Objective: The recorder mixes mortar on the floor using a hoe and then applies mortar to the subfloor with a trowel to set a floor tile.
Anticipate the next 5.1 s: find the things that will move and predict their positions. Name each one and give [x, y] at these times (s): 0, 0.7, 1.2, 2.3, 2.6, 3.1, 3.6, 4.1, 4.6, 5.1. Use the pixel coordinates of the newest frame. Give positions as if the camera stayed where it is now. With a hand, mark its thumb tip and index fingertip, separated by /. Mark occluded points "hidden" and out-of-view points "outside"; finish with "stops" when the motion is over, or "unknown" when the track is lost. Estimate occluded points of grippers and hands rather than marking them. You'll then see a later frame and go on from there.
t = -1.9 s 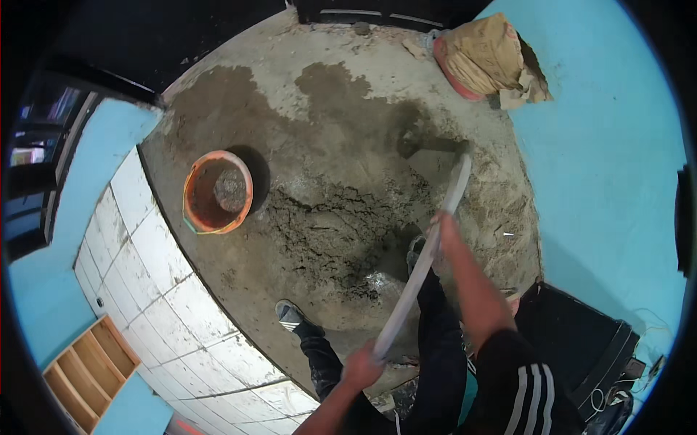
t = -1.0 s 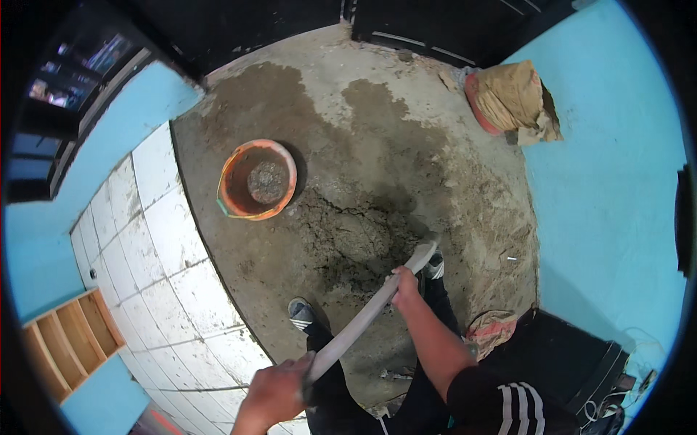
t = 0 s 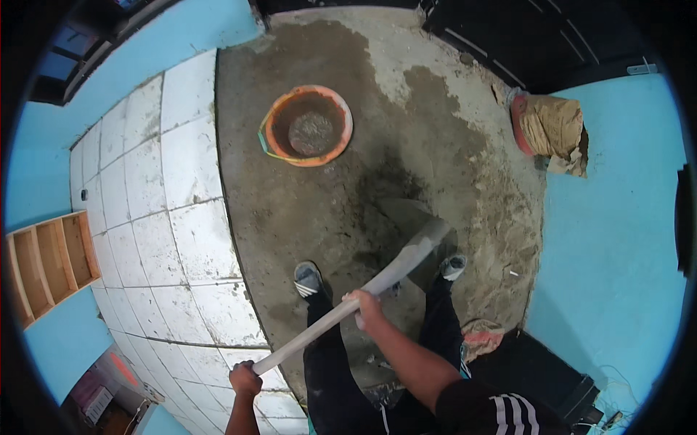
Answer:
long-handled hoe: [362, 299] [428, 268] [456, 221] [398, 325] [395, 342] [370, 304] [370, 287] [409, 185] [418, 247] [392, 317]
left hand: [254, 375]/[255, 370] [336, 378]/[329, 368] [457, 309]/[433, 296] [280, 415]/[282, 410] [283, 395]/[284, 388] [285, 394]/[282, 388] [293, 402]/[289, 393] [441, 296]/[423, 294] [463, 348]/[444, 341] [320, 434]/[316, 428]
right hand: [353, 294]/[353, 293] [427, 260]/[426, 261] [450, 185]/[450, 187] [377, 335]/[377, 335] [369, 348]/[371, 340] [363, 297]/[364, 297] [361, 284]/[362, 285] [388, 143]/[387, 144] [389, 202]/[399, 194] [385, 304]/[391, 299]

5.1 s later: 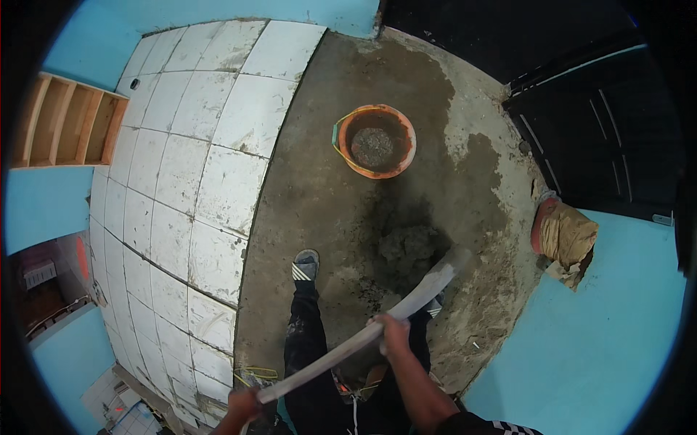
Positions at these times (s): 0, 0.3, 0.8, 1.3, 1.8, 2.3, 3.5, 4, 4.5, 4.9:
long-handled hoe: [376, 328] [374, 354] [355, 311] [355, 316] [469, 286] [429, 303] [386, 360] [354, 296] [349, 299] [416, 277]
left hand: [261, 406]/[259, 398] [253, 380]/[257, 371] [256, 382]/[255, 370] [236, 384]/[237, 377] [422, 348]/[419, 333] [444, 362]/[429, 363] [246, 368]/[249, 360] [274, 369]/[268, 359] [269, 385]/[264, 377] [315, 371]/[311, 357]
right hand: [379, 315]/[383, 313] [356, 353]/[365, 349] [359, 300]/[360, 301] [352, 310]/[352, 311] [484, 258]/[479, 259] [421, 276]/[425, 274] [371, 365]/[384, 353] [364, 271]/[364, 274] [350, 287]/[350, 289] [426, 262]/[426, 263]

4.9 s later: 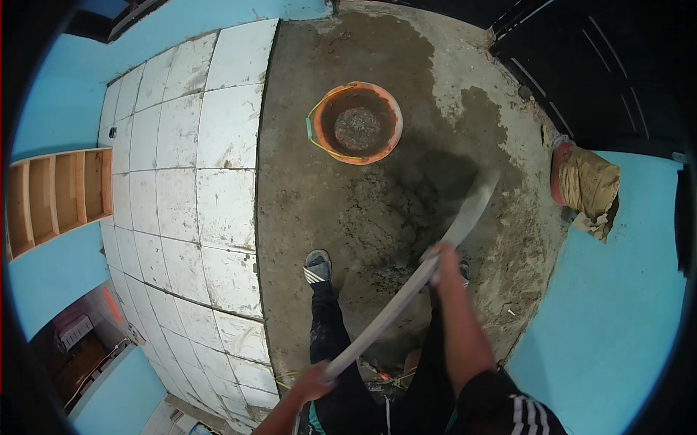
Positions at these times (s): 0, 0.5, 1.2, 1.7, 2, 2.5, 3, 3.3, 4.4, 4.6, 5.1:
long-handled hoe: [427, 268] [470, 232] [462, 289] [542, 288] [433, 225] [365, 197] [420, 201] [449, 207] [432, 296] [442, 285] [524, 298]
left hand: [336, 381]/[331, 367] [469, 324]/[461, 312] [502, 358]/[499, 360] unknown
right hand: [436, 247]/[436, 249] [470, 173]/[485, 160] [438, 246]/[441, 242] [457, 180]/[457, 176] [413, 150]/[420, 115] [350, 188]/[355, 184] [393, 196]/[404, 187] [447, 168]/[452, 162] [415, 259]/[416, 261] [423, 247]/[425, 250] [441, 159]/[444, 164]

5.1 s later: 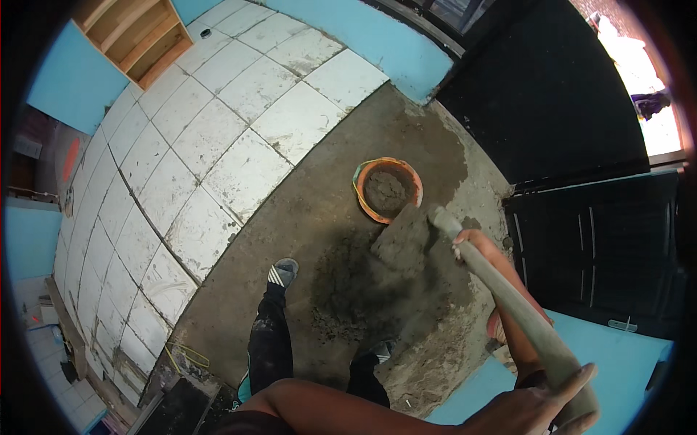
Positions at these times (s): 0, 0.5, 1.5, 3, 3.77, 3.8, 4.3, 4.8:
long-handled hoe: [499, 288] [371, 248] [373, 249] [394, 352] [440, 352] [449, 348] [449, 274] [374, 250]
left hand: [594, 422]/[588, 361] [321, 346]/[314, 339] [316, 344]/[311, 340] [341, 410]/[336, 398] [510, 388]/[502, 383] [528, 382]/[519, 376] outside/[413, 392] [328, 348]/[325, 338]
right hand: [456, 238]/[455, 243] [374, 229]/[387, 221] [373, 228]/[376, 230] [404, 335]/[409, 337] [404, 317]/[401, 317] [410, 310]/[407, 310] [454, 215]/[455, 214] [376, 225]/[383, 225]

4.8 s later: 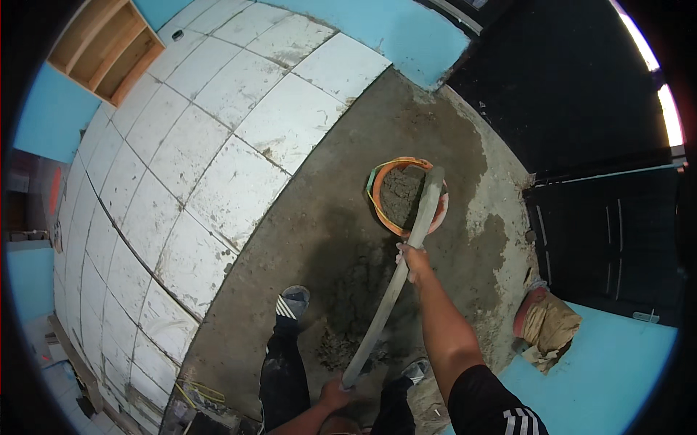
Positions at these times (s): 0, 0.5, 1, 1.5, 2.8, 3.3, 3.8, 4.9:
long-handled hoe: [401, 274] [414, 275] [419, 283] [454, 307] [447, 407] [562, 356] [410, 279] [420, 283]
left hand: [358, 390]/[351, 378] [358, 387]/[351, 378] [354, 391]/[347, 384] [361, 392]/[351, 387] outside unknown
right hand: [401, 245]/[408, 241] [417, 249]/[420, 249] [416, 264]/[420, 265] [459, 288]/[461, 288] [392, 359]/[393, 359] [508, 257]/[502, 262] [404, 254]/[411, 241] [408, 285]/[412, 282]

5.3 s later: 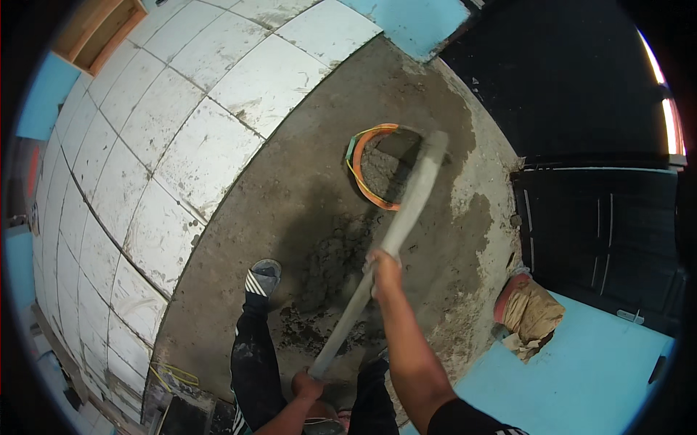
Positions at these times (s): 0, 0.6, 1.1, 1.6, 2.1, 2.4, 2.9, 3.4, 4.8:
long-handled hoe: [388, 252] [399, 268] [404, 268] [430, 291] [443, 365] [497, 380] [506, 331] [522, 334] hidden
orange bucket: [390, 167] [390, 167] [390, 167] [390, 167] [390, 167] [390, 167] [390, 167] [390, 167] [385, 139]
left hand: [320, 379]/[311, 371] [318, 383]/[310, 375] [324, 387]/[315, 379] [322, 391]/[313, 384] outside/[370, 421] [479, 432]/[464, 415] [324, 371]/[311, 351] [133, 377]/[132, 376] unknown
right hand: [372, 254]/[376, 253] [376, 278]/[379, 277] [380, 281]/[383, 279] [403, 304]/[408, 299] [429, 330]/[429, 331] [455, 346]/[450, 341] [525, 352]/[512, 350] [396, 276]/[402, 263] [433, 160]/[437, 157]

